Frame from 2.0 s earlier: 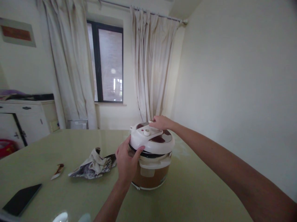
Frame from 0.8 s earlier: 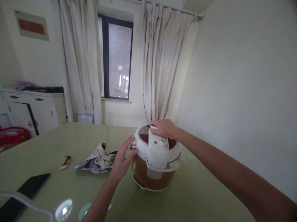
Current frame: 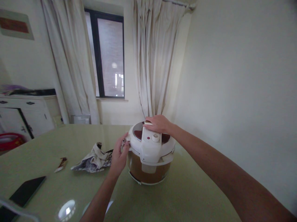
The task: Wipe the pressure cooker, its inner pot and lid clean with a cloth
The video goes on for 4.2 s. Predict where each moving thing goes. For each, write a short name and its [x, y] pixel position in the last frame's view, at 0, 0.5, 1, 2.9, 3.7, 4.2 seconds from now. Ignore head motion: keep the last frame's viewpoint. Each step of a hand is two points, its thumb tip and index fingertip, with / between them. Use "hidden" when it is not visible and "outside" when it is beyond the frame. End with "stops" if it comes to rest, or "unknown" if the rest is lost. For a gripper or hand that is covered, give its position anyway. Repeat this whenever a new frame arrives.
white and maroon cooker lid: [151, 137] [151, 137] [180, 127] stops
beige patterned cloth: [95, 160] [95, 160] [95, 160] hidden [167, 187] [103, 161]
left hand: [128, 142]/[128, 134] [127, 142]/[127, 135] [129, 151]/[121, 139] unknown
right hand: [143, 126]/[147, 123] [143, 125]/[147, 122] [155, 121]/[154, 114] [206, 164]/[204, 161] [203, 167]/[200, 165] [199, 154]/[198, 152]

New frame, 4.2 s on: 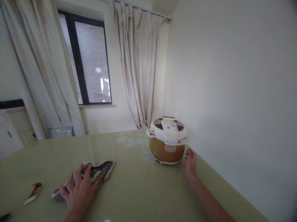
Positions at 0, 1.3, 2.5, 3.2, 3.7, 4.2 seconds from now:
beige patterned cloth: [90, 176] [131, 175] [131, 175] [133, 161] [126, 146] [126, 146]
left hand: [98, 174]/[90, 166] [113, 183]/[115, 188] [120, 184]/[116, 197] [132, 166]/[135, 155] [131, 148]/[125, 140] [151, 142]/[151, 137]
right hand: [188, 151]/[187, 149] [188, 157]/[192, 166] [184, 160]/[185, 156] [183, 157]/[183, 154] [189, 155]/[184, 152] [186, 134]/[178, 133]

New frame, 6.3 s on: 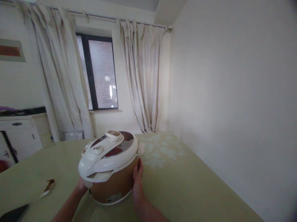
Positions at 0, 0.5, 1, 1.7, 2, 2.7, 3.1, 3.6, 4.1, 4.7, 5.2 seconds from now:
beige patterned cloth: hidden hidden hidden [157, 172] [159, 158] [178, 170] [166, 151] [168, 151] [176, 151] [166, 146] [165, 179]
left hand: [92, 172]/[98, 164] [67, 184]/[69, 169] [124, 171]/[125, 161] [115, 172]/[120, 161] [148, 176]/[145, 158] [163, 159]/[159, 157] [144, 122]/[140, 120] [145, 123]/[141, 122] [149, 131]/[145, 123] [150, 126]/[147, 127] [165, 126]/[168, 127]
right hand: [136, 167]/[138, 158] [138, 151]/[139, 147] unknown

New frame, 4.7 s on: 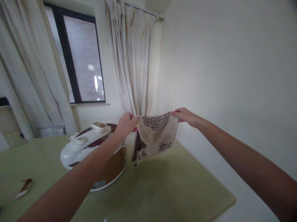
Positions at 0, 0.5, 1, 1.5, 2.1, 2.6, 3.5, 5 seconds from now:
beige patterned cloth: [155, 136] [153, 163] [169, 159] [167, 159] [171, 156] [165, 155] [151, 172] [117, 124]
left hand: [140, 118]/[137, 119] [154, 116]/[157, 118] [161, 158]/[159, 152] [158, 151]/[159, 140] [159, 147]/[155, 139] [156, 131]/[153, 125] [138, 164]/[136, 158] [95, 126]/[99, 122]
right hand: [167, 112]/[171, 116] [154, 111]/[154, 119] [165, 129]/[161, 126] [168, 129]/[165, 125] [170, 126]/[166, 121] [171, 121]/[169, 118] [160, 154]/[157, 151] [112, 126]/[113, 125]

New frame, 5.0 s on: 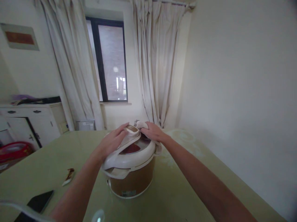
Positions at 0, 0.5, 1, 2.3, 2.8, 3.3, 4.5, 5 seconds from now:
beige patterned cloth: [145, 128] [132, 154] [124, 165] [129, 160] [151, 133] [129, 160] stops
right hand: [141, 129]/[141, 128] [110, 188]/[114, 156] [106, 205]/[105, 179] [119, 196]/[118, 170] [141, 129]/[141, 127] [114, 199]/[112, 170] [115, 195]/[113, 170] [111, 200]/[111, 177]

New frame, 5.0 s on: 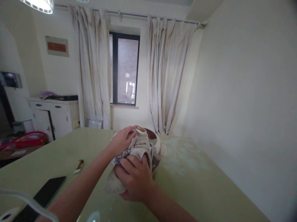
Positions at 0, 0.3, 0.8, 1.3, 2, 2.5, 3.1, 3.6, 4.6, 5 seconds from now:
brown and white pressure cooker: [138, 173] [138, 173] [138, 173] [138, 173] [138, 173] [138, 173] [142, 172] [138, 175] [138, 172] [143, 166]
white and maroon cooker lid: [139, 137] [139, 137] [139, 137] [139, 137] [139, 137] [139, 137] [144, 141] [144, 143] [142, 141] [149, 137]
beige patterned cloth: [135, 157] [141, 157] [159, 144] [155, 144] [164, 154] [164, 152] [166, 146] [152, 179] [153, 144] [161, 147]
left hand: [136, 132]/[138, 129] [134, 135]/[136, 128] [132, 136]/[137, 127] [135, 138]/[136, 128] [135, 137]/[135, 130] [138, 137]/[137, 129] [145, 133]/[141, 126] [146, 134]/[142, 125] [124, 132]/[124, 131] [130, 138]/[129, 132]
right hand: [117, 191]/[119, 170] [125, 186]/[129, 165] [153, 145]/[152, 136] [146, 153]/[147, 138] [159, 158]/[161, 146] [165, 141]/[163, 140] [162, 134]/[159, 137] [157, 169]/[162, 159] [142, 156]/[145, 138] [151, 152]/[153, 139]

